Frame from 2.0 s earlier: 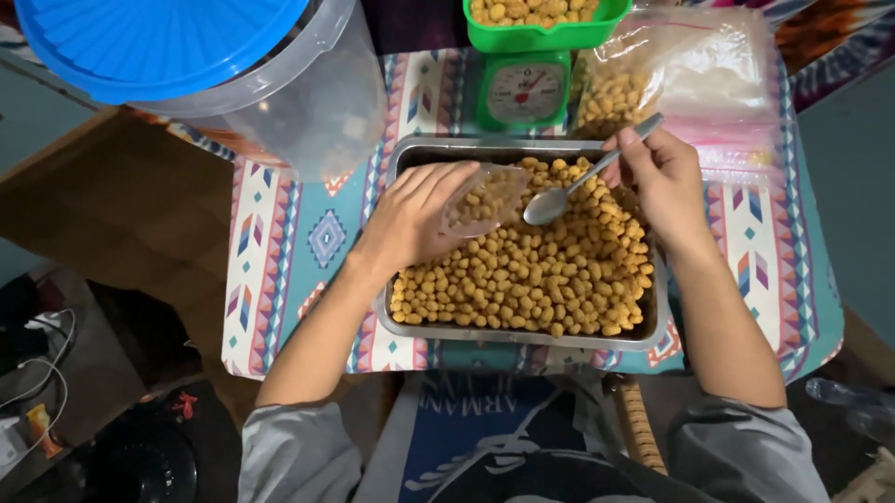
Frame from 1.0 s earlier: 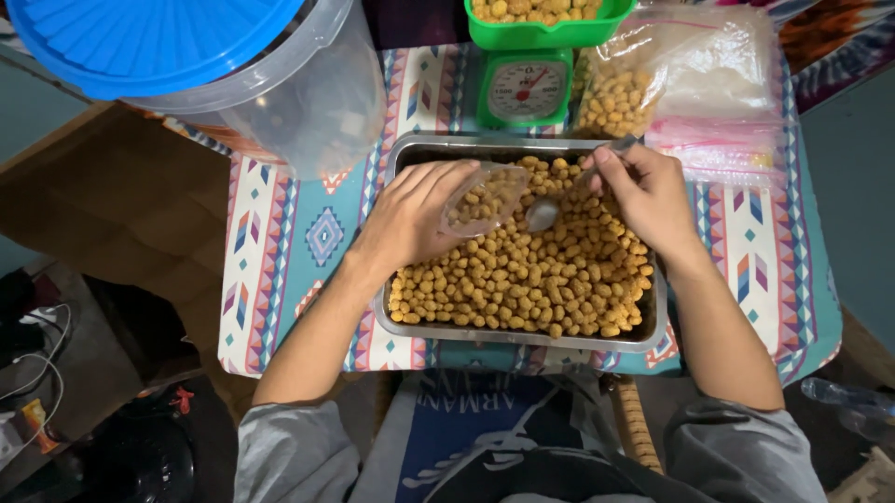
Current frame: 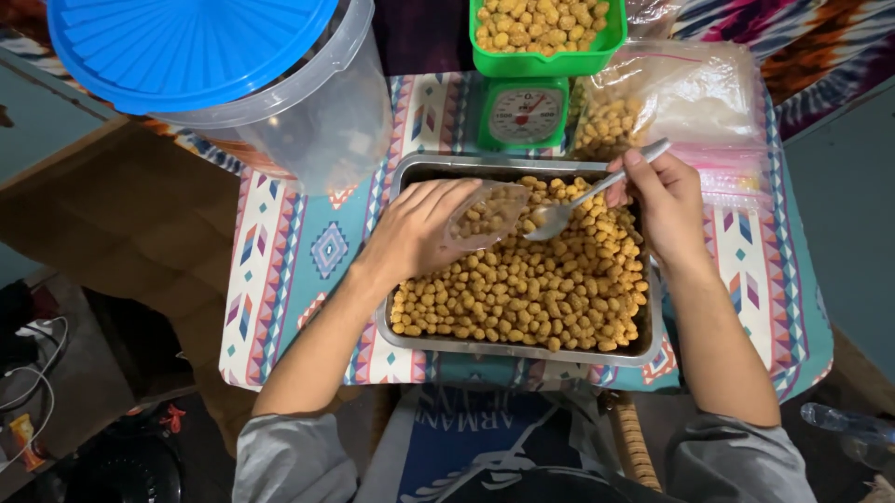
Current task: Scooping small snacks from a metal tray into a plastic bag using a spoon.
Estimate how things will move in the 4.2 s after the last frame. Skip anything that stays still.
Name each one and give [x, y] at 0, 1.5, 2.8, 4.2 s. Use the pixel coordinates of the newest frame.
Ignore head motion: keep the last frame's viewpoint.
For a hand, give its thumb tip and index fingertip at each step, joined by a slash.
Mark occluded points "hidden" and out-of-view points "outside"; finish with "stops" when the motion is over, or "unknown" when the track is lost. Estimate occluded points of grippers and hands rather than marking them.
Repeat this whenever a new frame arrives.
right hand: [631, 152]/[610, 166] [651, 173]/[627, 179] [645, 148]/[625, 159] [645, 148]/[624, 159]

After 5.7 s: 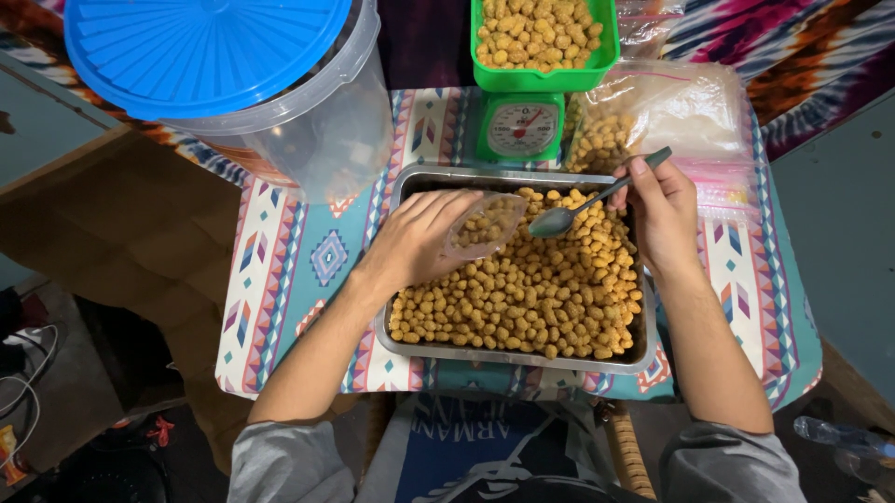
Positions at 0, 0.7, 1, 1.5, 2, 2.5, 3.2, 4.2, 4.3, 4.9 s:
metal spoon: [596, 200] [594, 199] [594, 199] [595, 198] [577, 194] [574, 214] [569, 221] [597, 212] [598, 204] [565, 216]
right hand: [636, 162]/[617, 172] [636, 162]/[618, 172] [636, 162]/[618, 172] [636, 162]/[618, 172] [604, 175]/[588, 185] [598, 181]/[583, 202] [585, 184]/[575, 218] [649, 167]/[620, 183] [644, 163]/[616, 177] [583, 187]/[573, 213]

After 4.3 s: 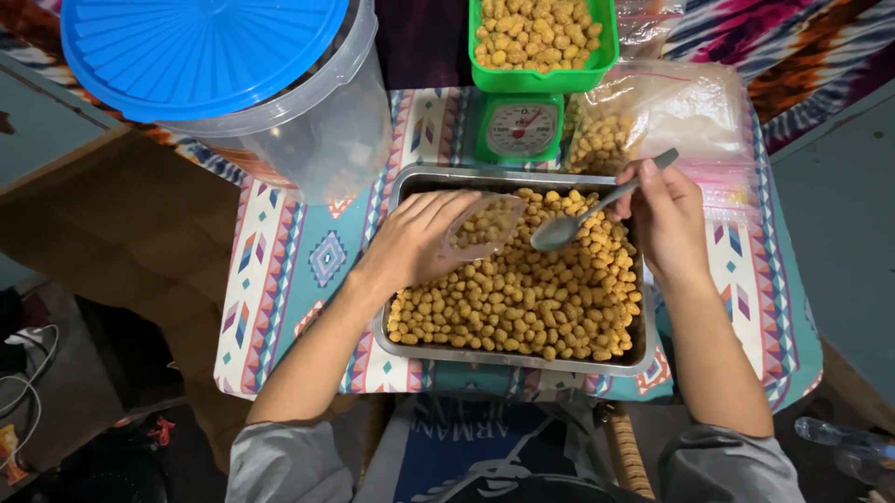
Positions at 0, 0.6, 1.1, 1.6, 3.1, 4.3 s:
metal spoon: [598, 205] [566, 217] [575, 215] [590, 224] [567, 196] [571, 231]
right hand: [645, 164]/[617, 179] [584, 189]/[573, 215] [610, 167]/[589, 188] [637, 172]/[610, 191] [600, 182]/[584, 191] [633, 204]/[603, 211]

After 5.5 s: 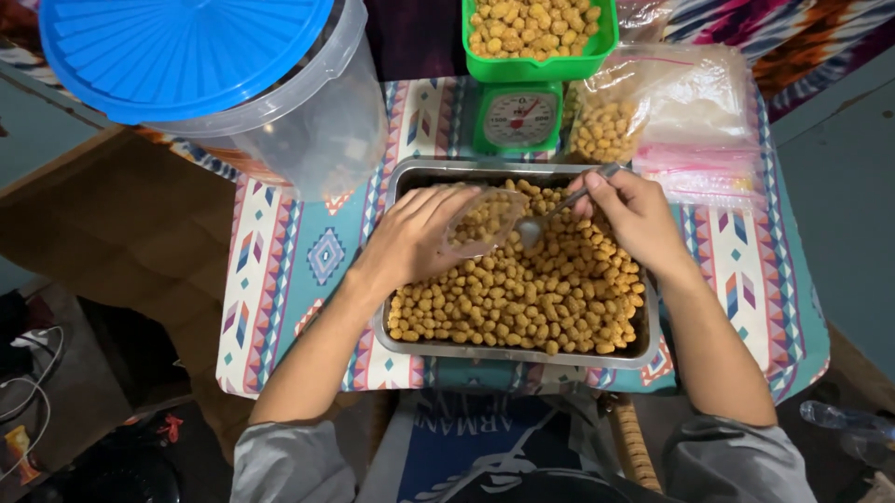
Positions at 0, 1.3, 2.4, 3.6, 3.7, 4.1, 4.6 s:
metal spoon: [564, 204] [572, 182] [574, 212] [578, 201] [580, 205] [569, 225] [603, 200]
right hand: [588, 177]/[571, 191] [606, 167]/[594, 187] [634, 176]/[609, 188] [622, 156]/[599, 171] [621, 160]/[598, 176] [627, 188]/[601, 201] [656, 148]/[628, 168]

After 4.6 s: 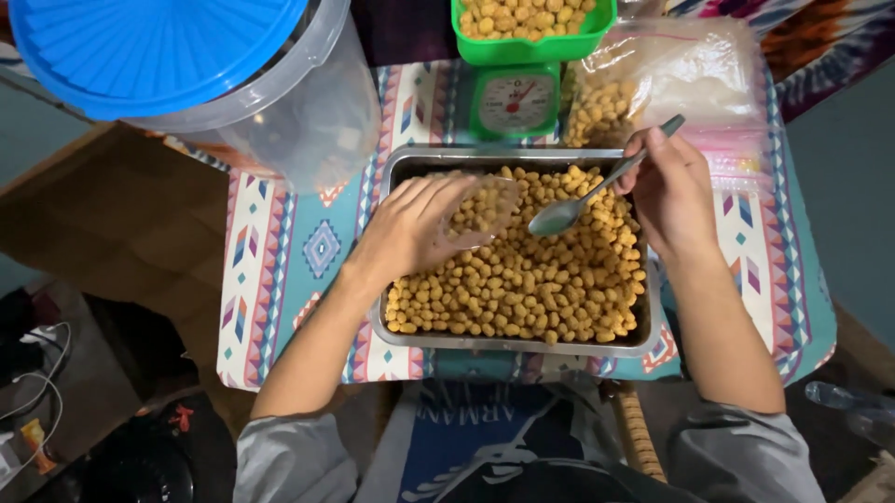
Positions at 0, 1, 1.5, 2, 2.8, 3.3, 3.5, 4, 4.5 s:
metal spoon: [601, 187] [584, 181] [598, 178] [596, 178] [611, 188] [559, 185] [557, 185] [617, 161] [624, 159]
left hand: [485, 243]/[474, 180] [477, 245]/[473, 179] [478, 244]/[473, 180] [477, 242]/[473, 179] [487, 275]/[465, 180] [489, 247]/[476, 237] [481, 241]/[470, 231] [477, 248]/[474, 230] [433, 205]/[436, 201]
right hand: [656, 132]/[627, 154] [634, 137]/[607, 152] [666, 128]/[622, 143] [662, 129]/[622, 144] [686, 128]/[639, 150] [606, 166]/[583, 174] [590, 177]/[574, 179] [696, 127]/[657, 133] [701, 114]/[661, 127]

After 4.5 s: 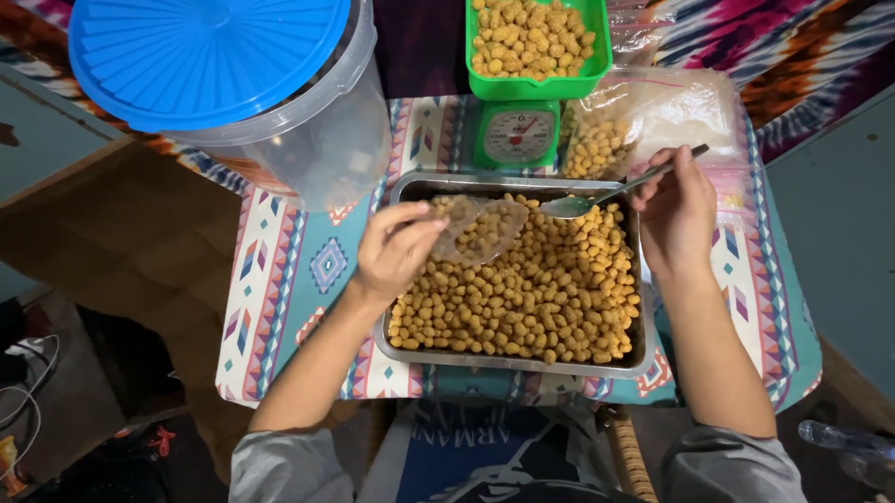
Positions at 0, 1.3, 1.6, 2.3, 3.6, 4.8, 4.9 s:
metal spoon: [618, 189] [562, 212] [571, 215] [600, 216] [570, 200] [574, 226] [570, 235]
left hand: [440, 224]/[443, 221] [469, 262]/[462, 207] [470, 257]/[465, 206] [472, 262]/[465, 209] [476, 263]/[472, 209] [472, 264]/[471, 208] [468, 261]/[468, 208]
right hand: [687, 151]/[652, 162] [594, 180]/[575, 198] [615, 168]/[590, 184] [665, 167]/[632, 182] [613, 171]/[590, 184] [616, 176]/[593, 191] [617, 184]/[593, 196]

